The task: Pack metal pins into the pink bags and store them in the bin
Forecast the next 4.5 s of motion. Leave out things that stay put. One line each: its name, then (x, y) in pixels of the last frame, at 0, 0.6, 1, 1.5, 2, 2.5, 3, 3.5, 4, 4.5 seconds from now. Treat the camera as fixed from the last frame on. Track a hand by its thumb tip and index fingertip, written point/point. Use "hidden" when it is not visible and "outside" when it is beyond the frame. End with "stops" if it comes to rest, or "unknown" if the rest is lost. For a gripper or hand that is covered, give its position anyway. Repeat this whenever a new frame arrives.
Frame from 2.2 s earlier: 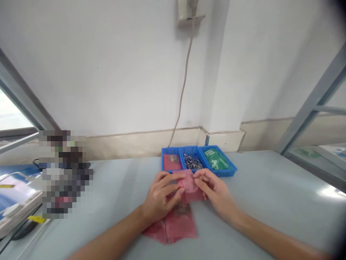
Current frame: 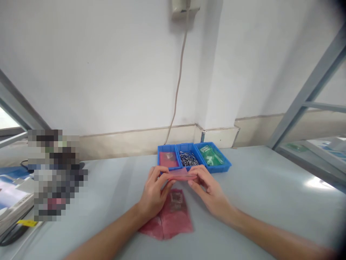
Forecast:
pink bag of metal pins: (180, 175) (181, 178) (182, 181) (188, 187) (186, 173) (185, 174) (184, 173) (185, 172) (183, 168) (180, 165)
left hand: (171, 179)/(175, 178) (172, 179)/(173, 180) (176, 183)/(175, 188) (174, 184)/(178, 189) (174, 184)/(183, 180) (182, 190)/(184, 178) (182, 192)/(183, 179) (181, 189)/(182, 179) (179, 185)/(181, 180) (177, 182)/(179, 172)
right hand: (191, 179)/(187, 178) (189, 179)/(190, 185) (191, 175)/(191, 170) (192, 173)/(189, 178) (191, 171)/(192, 181) (193, 169)/(198, 184) (191, 173)/(190, 180) (190, 174)/(190, 176) (190, 172)/(189, 175) (190, 172)/(188, 173)

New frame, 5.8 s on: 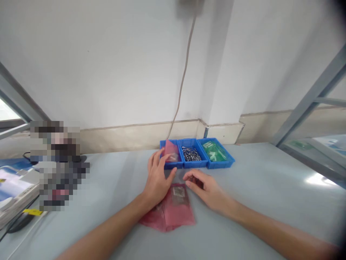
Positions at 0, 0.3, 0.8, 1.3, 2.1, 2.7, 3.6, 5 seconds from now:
pink bag of metal pins: (179, 205) (179, 205) (179, 205) (178, 205) (185, 188) (188, 184) (184, 172) (185, 175)
left hand: (173, 167)/(171, 155) (172, 168)/(173, 157) (172, 169)/(172, 158) (172, 169)/(172, 159) (169, 165)/(171, 156) (176, 175)/(181, 163) (177, 175)/(179, 169) (182, 180)/(178, 183)
right hand: (187, 181)/(185, 182) (185, 185)/(182, 184) (181, 200)/(177, 186) (179, 209)/(175, 185) (186, 184)/(189, 175) (189, 178)/(192, 164) (188, 178)/(189, 178) (190, 175)/(191, 179)

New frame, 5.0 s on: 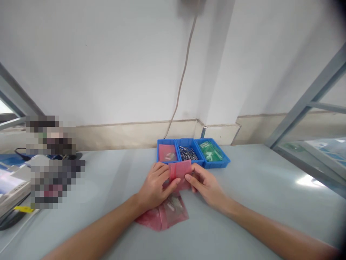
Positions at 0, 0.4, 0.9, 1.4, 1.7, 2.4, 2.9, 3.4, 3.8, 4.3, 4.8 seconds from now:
right hand: (186, 174)/(186, 178) (184, 177)/(181, 176) (183, 179)/(181, 178) (184, 177)/(182, 178) (184, 177)/(185, 179) (183, 179)/(180, 176) stops

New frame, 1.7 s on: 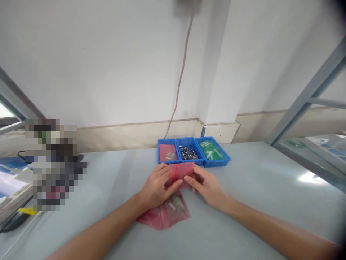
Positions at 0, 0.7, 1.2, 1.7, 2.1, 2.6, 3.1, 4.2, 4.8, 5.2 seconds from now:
left hand: (180, 181)/(178, 181) (179, 179)/(179, 181) (180, 180)/(180, 179) (179, 180)/(180, 180) (179, 180)/(181, 178) (179, 180)/(181, 177) (179, 179)/(180, 179) (179, 180)/(180, 177) (177, 178)/(173, 162) (174, 176)/(182, 167)
right hand: (185, 176)/(186, 179) (184, 178)/(181, 175) (184, 178)/(181, 175) (184, 178)/(180, 175) (184, 178)/(181, 175) (184, 178)/(180, 174) (184, 178)/(181, 175) (184, 178)/(180, 176) (185, 177)/(181, 175) (186, 173)/(186, 174)

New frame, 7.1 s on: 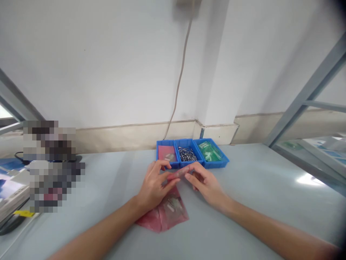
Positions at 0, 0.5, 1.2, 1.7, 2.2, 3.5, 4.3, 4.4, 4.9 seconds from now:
pink bag of metal pins: (180, 174) (182, 180) (183, 164) (180, 170) (179, 170) (178, 163) (167, 152) stops
left hand: (177, 179)/(176, 177) (178, 182)/(177, 184) (166, 174)/(179, 166) (171, 175)/(177, 172) (168, 173)/(173, 172) (176, 177)/(177, 165) (168, 167)/(164, 151) (168, 167)/(163, 150) (168, 169)/(166, 154)
right hand: (187, 173)/(184, 175) (188, 169)/(189, 168) (191, 166)/(193, 169) (192, 169)/(193, 163) (188, 173)/(188, 175) (187, 171)/(184, 163) (188, 170)/(186, 168) stops

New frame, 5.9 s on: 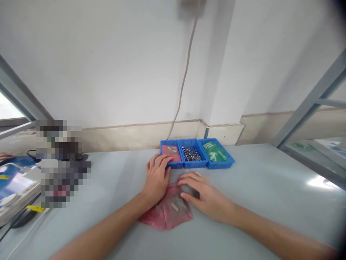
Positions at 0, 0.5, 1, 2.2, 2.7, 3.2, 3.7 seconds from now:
pink bag of metal pins: (177, 207) (176, 207) (175, 205) (183, 201) (185, 195) (186, 198) (187, 188)
left hand: (167, 167)/(173, 159) (166, 166)/(172, 160) (166, 166)/(173, 160) (165, 171)/(177, 165) (167, 169)/(178, 166) (169, 168)/(178, 166) (176, 172)/(179, 167)
right hand: (182, 193)/(177, 187) (181, 230)/(171, 189) (181, 212)/(173, 192) (185, 186)/(184, 188) (184, 186)/(181, 177) (185, 187)/(188, 189) (190, 178)/(188, 175)

